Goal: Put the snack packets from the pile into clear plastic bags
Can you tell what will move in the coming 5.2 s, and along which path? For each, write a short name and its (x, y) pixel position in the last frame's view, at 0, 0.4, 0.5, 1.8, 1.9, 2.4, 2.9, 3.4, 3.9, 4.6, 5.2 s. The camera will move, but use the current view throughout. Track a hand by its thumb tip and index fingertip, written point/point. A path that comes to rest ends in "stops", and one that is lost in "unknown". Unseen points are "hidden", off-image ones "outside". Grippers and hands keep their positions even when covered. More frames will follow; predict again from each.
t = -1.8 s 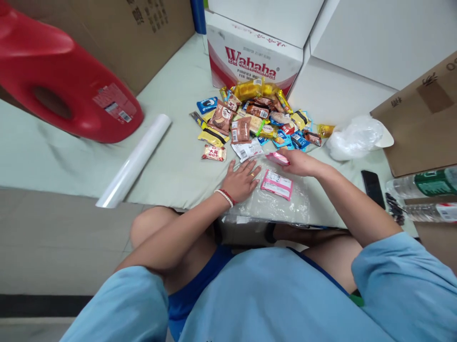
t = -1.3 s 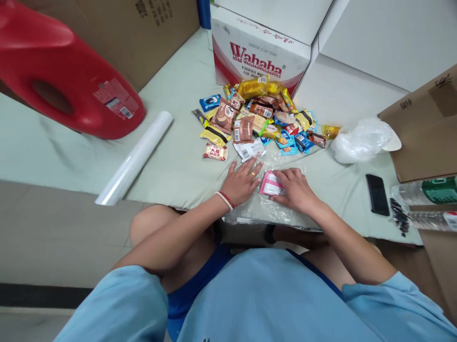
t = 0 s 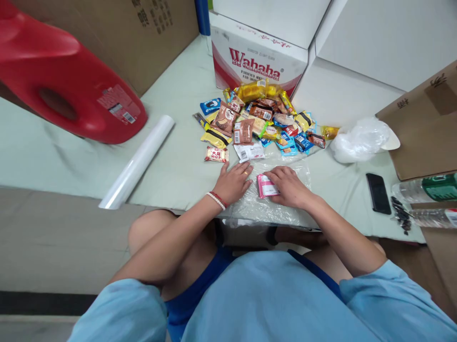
pink snack packet: (268, 190) (272, 188) (272, 188) (275, 187) (277, 188) (274, 188) (274, 188) (274, 188) (274, 188) (263, 186) (274, 186)
clear plastic bag: (270, 200) (268, 197) (268, 197) (281, 194) (282, 195) (281, 192) (270, 188) (273, 192) (272, 186) (272, 181) (275, 181)
left hand: (250, 179)/(254, 168) (244, 176)/(251, 173) (242, 175)/(250, 170) (272, 194)/(268, 177) (275, 196)/(272, 180) (259, 218)/(269, 199) (240, 176)/(236, 181) (261, 199)/(263, 194) (241, 177)/(236, 185) (235, 168)/(233, 166) (263, 186)/(270, 178)
right hand: (271, 196)/(263, 174) (283, 202)/(282, 175) (290, 218)/(288, 193) (309, 198)/(307, 199) (304, 212)/(303, 200) (302, 209)/(294, 207) (290, 179)/(288, 181) (286, 177)/(288, 181) (287, 176)/(291, 182) (267, 186)/(260, 179) (280, 172)/(269, 164)

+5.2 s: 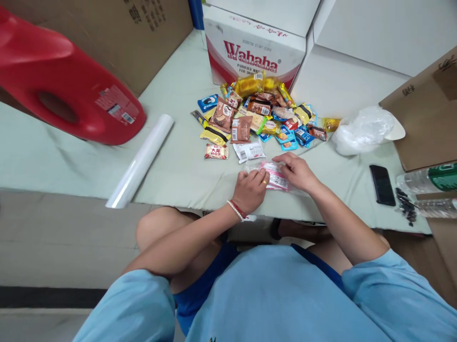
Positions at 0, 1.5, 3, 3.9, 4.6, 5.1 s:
pink snack packet: (275, 176) (277, 176) (265, 181) (262, 181) (275, 178) (279, 178)
pink snack packet: (275, 181) (277, 182) (263, 186) (260, 186) (274, 181) (279, 181)
clear plastic bag: (276, 177) (282, 177) (267, 182) (266, 182) (283, 181) (286, 181)
left hand: (264, 182)/(271, 174) (268, 180)/(272, 176) (241, 167)/(247, 167) (243, 175)/(243, 171) (265, 179)/(266, 165) (267, 184)/(273, 182)
right hand: (281, 167)/(270, 160) (267, 156)/(272, 159) (273, 179)/(266, 176) (268, 185)/(260, 188) (271, 202)/(261, 190) (274, 201)/(264, 193)

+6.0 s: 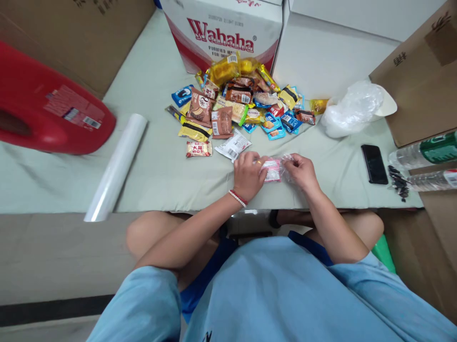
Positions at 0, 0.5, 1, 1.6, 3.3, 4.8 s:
pink snack packet: (271, 169) (261, 172) (259, 176) (271, 170) hidden hidden
pink snack packet: (271, 174) (261, 176) (257, 180) (270, 174) hidden hidden
clear plastic bag: (277, 168) (263, 172) (259, 176) (271, 170) hidden hidden
left hand: (266, 168)/(266, 159) (262, 169)/(255, 166) (263, 170)/(252, 168) (255, 160)/(250, 158) (264, 170)/(267, 170) (267, 169)/(262, 156)
right hand: (283, 160)/(282, 161) (268, 171)/(260, 169) (265, 181)/(259, 171) (280, 173)/(282, 165) (365, 92)/(372, 87) (274, 166)/(276, 161)

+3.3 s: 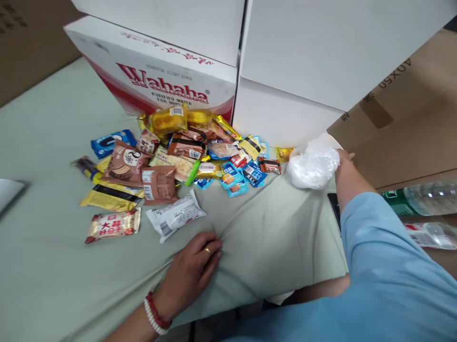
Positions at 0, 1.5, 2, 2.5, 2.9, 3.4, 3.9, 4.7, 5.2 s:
clear plastic bag: hidden (212, 251) (179, 249) (204, 265) (204, 273) (205, 249) (220, 267) (217, 266) (200, 281)
crumpled clear plastic bag: hidden (221, 251) (242, 251) (197, 232) (268, 210) stops
left hand: (218, 251)/(223, 248) (216, 265)/(217, 229) (200, 279)/(198, 250) (191, 300)/(190, 284) (201, 278)/(193, 271) (181, 267)/(176, 261) (204, 273)/(209, 270) (182, 277)/(186, 262) (190, 273)/(196, 272)
right hand: (324, 142)/(329, 138) (228, 254)/(234, 238) (251, 257)/(257, 244) (197, 235)/(207, 218) (264, 222)/(272, 208) (229, 260)/(238, 245) (237, 283)/(243, 262) (242, 281)/(250, 264) (225, 269)/(235, 246)

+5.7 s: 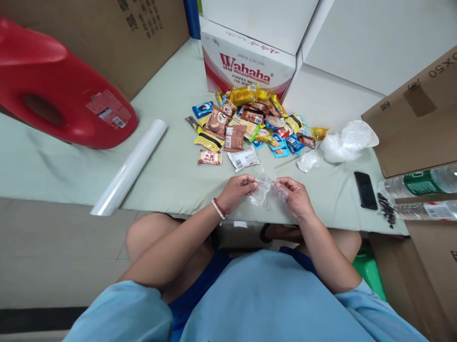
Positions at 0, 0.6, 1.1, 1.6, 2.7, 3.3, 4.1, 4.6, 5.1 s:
clear plastic bag: (266, 191) (289, 186) (266, 184) (265, 178) (264, 173) (263, 174) (270, 192) (272, 200) (271, 199)
left hand: (261, 185)/(257, 184) (264, 183)/(255, 181) (254, 178)/(248, 180) (253, 175)/(248, 180) (253, 170)/(247, 177) (253, 170)/(247, 178) (237, 159)/(234, 167) (251, 188)/(254, 192) (258, 210)/(260, 185)
right hand: (275, 184)/(276, 183) (323, 175)/(322, 173) (268, 171)/(265, 171) (268, 168)/(268, 169) (268, 167)/(269, 164) (260, 162)/(260, 163) (260, 237)/(255, 236) (236, 244)/(233, 244) (285, 183)/(286, 185)

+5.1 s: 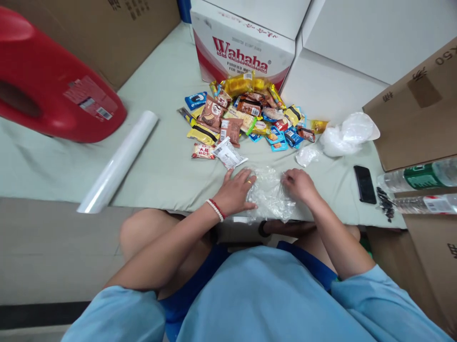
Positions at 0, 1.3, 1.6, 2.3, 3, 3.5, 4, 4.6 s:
clear plastic bag: (268, 194) (275, 186) (274, 184) (269, 195) (268, 190) (269, 191) (264, 190) (257, 189)
green-edged yellow cracker packets: (244, 122) (244, 122) (244, 122) (244, 122) (273, 115) (275, 189) (273, 183) (287, 185)
left hand: (256, 206)/(257, 180) (251, 173)/(255, 172) (252, 160)/(246, 147) (263, 184)/(263, 170) (257, 181)/(263, 169) (247, 179)/(258, 165) (253, 187)/(259, 173) (242, 197)/(243, 164)
right hand: (284, 178)/(284, 179) (253, 211)/(245, 197) (252, 218)/(241, 205) (259, 154)/(254, 144) (271, 124)/(270, 120) (283, 189)/(283, 173) (280, 193)/(270, 177) (293, 193)/(285, 179)

